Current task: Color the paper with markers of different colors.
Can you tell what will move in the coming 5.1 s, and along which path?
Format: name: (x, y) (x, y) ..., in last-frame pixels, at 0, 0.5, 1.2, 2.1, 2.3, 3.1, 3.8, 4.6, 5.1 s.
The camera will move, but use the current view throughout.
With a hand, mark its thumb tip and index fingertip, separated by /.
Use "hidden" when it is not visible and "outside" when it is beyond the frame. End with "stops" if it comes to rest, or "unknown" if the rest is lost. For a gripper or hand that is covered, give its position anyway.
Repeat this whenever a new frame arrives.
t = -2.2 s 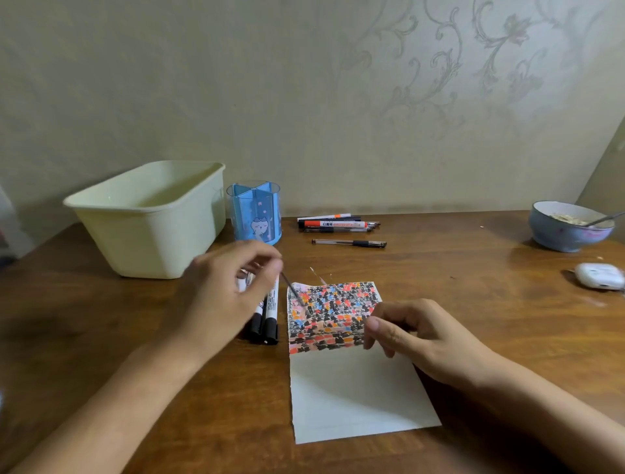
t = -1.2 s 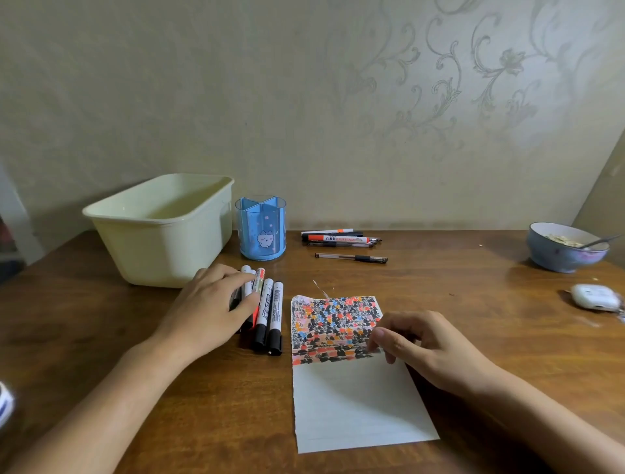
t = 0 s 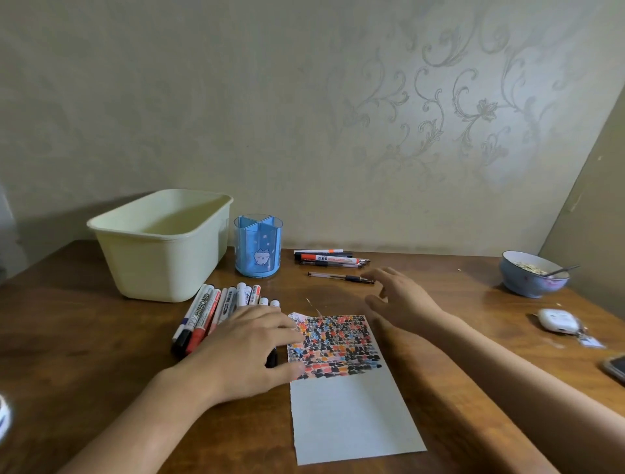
clear pen with black grip: (341, 278) (339, 284) (375, 319) (375, 346) (373, 348) (403, 317) (396, 322) stops
left hand: (311, 361)/(312, 327) (321, 381)/(314, 335) (323, 405)/(317, 325) (327, 362)/(322, 359) (317, 353)/(314, 362) (324, 349)/(315, 346) (330, 409)/(321, 345) stops
right hand: (363, 296)/(360, 271) (358, 284)/(356, 278) (352, 332)/(352, 331) (342, 334)/(335, 356) (344, 336)/(330, 356) (371, 342)/(372, 348) (368, 353)/(370, 355) stops

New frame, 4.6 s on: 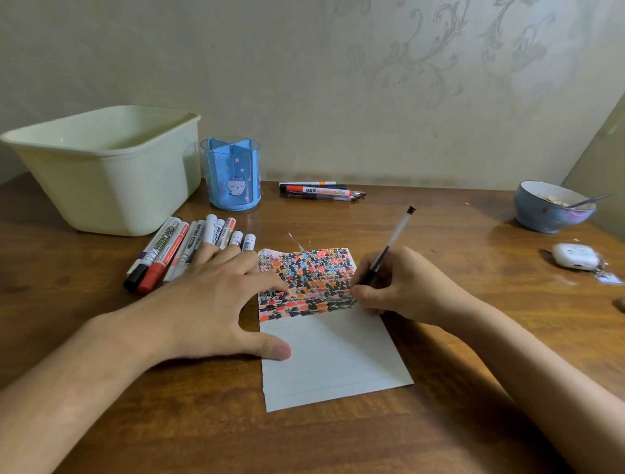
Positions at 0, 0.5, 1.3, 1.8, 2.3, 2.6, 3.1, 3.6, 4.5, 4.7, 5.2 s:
clear pen with black grip: (383, 252) (384, 253) (383, 253) (385, 250) (387, 245) (388, 247) (361, 254) (347, 260) (325, 272) (334, 261) (231, 211)
left hand: (297, 350)/(298, 283) (297, 354)/(298, 284) (297, 351)/(298, 285) (297, 350)/(298, 281) (301, 345)/(303, 268) (270, 272)/(293, 261) (278, 278)/(281, 262) (282, 285)/(283, 269) (279, 281)/(274, 286) (293, 277)/(294, 269) (221, 226)/(234, 234)
right hand: (350, 289)/(354, 291) (350, 289)/(352, 291) (350, 289)/(353, 292) (351, 289)/(354, 291) (347, 276)/(355, 270) (351, 256)/(348, 263) (359, 242)/(342, 250) (347, 258)/(337, 259) (339, 271)/(314, 264) (346, 259)/(322, 259) (339, 272)/(332, 246)

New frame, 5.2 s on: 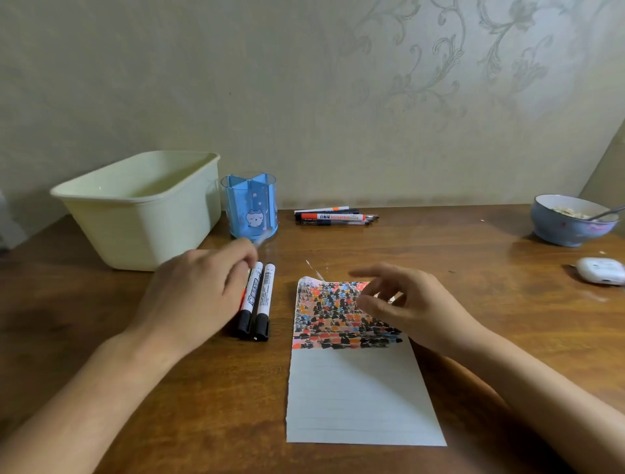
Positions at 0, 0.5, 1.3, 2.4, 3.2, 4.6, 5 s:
clear pen with black grip: (252, 246) (212, 273) (206, 279) stops
white marker with red cap: (332, 217) (332, 217) (332, 217) (332, 217) (346, 238) (373, 313) (386, 316)
partly colored sheet of paper: (353, 351) (353, 351) (342, 334) stops
left hand: (244, 261)/(256, 268) (204, 259)/(209, 266) (312, 327)/(313, 285) (314, 350)/(306, 283) (317, 354)/(308, 284) (336, 330)/(326, 339) (335, 338)/(329, 355)
right hand: (358, 300)/(349, 274) (348, 343)/(339, 291) (352, 322)/(336, 276) (345, 230)/(344, 204) (363, 242)/(357, 237) (355, 292)/(341, 315) (375, 299)/(364, 321)

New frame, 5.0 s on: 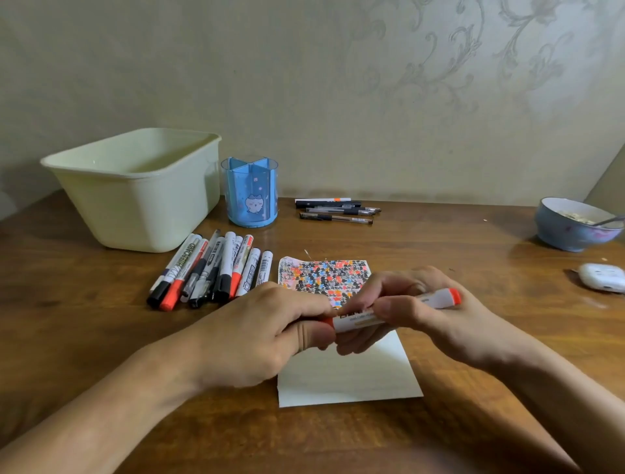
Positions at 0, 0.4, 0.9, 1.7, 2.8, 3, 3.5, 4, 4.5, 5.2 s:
white marker with red cap: (387, 311) (421, 271) (416, 275) stops
left hand: (332, 330)/(325, 347) (291, 279)/(300, 298) (317, 362)/(305, 280) stops
right hand: (377, 292)/(364, 315) (396, 265)/(380, 279) (378, 294)/(380, 295) (376, 299)/(380, 299) (373, 304)/(376, 302) (375, 302)/(378, 302) (377, 305)/(379, 303) (376, 304)/(379, 305) (375, 302)/(377, 301) (380, 288)/(380, 291)

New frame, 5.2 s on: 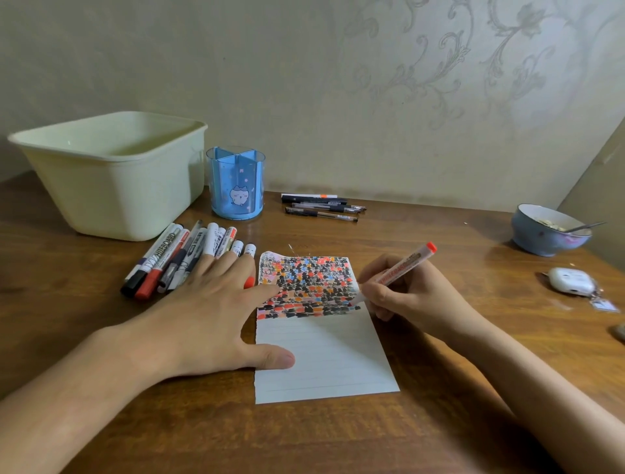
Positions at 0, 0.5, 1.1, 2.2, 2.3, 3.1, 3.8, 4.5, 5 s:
white marker with red cap: (394, 273) (397, 273) (341, 223) (299, 254) (298, 254) (305, 253) (269, 183) (147, 115) hidden
left hand: (298, 358)/(287, 277) (300, 357)/(288, 275) (246, 256)/(279, 205) (259, 265)/(268, 251) (258, 263)/(270, 245) (253, 261)/(267, 243) (233, 211)/(231, 210) (140, 122)/(137, 116) (240, 194)/(247, 168)
right hand: (362, 284)/(362, 287) (364, 291)/(369, 294) (325, 217)/(322, 232) (295, 247)/(290, 255) (294, 248)/(289, 252) (294, 244)/(284, 249) (308, 222)/(312, 192) (309, 232)/(292, 234) (318, 235)/(300, 232)

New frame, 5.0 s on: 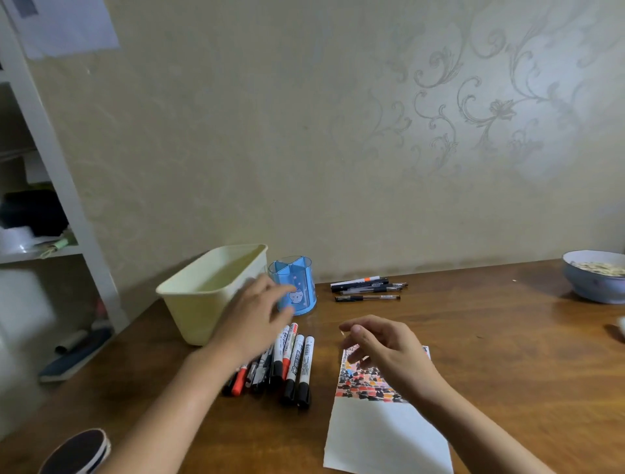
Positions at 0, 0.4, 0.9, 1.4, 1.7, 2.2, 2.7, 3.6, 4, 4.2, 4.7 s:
clear pen with black grip: (367, 298) (367, 298) (367, 298) (367, 298) (369, 301) (378, 333) (367, 356) (442, 336) (439, 341) stops
left hand: (293, 304)/(296, 282) (351, 425)/(357, 358) (348, 421)/(345, 354) (344, 426)/(343, 358) (345, 426)/(343, 359) (352, 406)/(344, 350) (351, 376)/(355, 362) (333, 363)/(350, 351) (357, 432)/(352, 365) stops
right hand: (354, 327)/(340, 327) (401, 313)/(391, 305) (392, 323)/(392, 307) (388, 301)/(386, 288) (385, 305)/(389, 304) (411, 323)/(406, 325) (381, 332)/(391, 348) (407, 356)/(408, 356) (407, 368)/(407, 371) (407, 369)/(410, 375) (408, 371)/(409, 376)

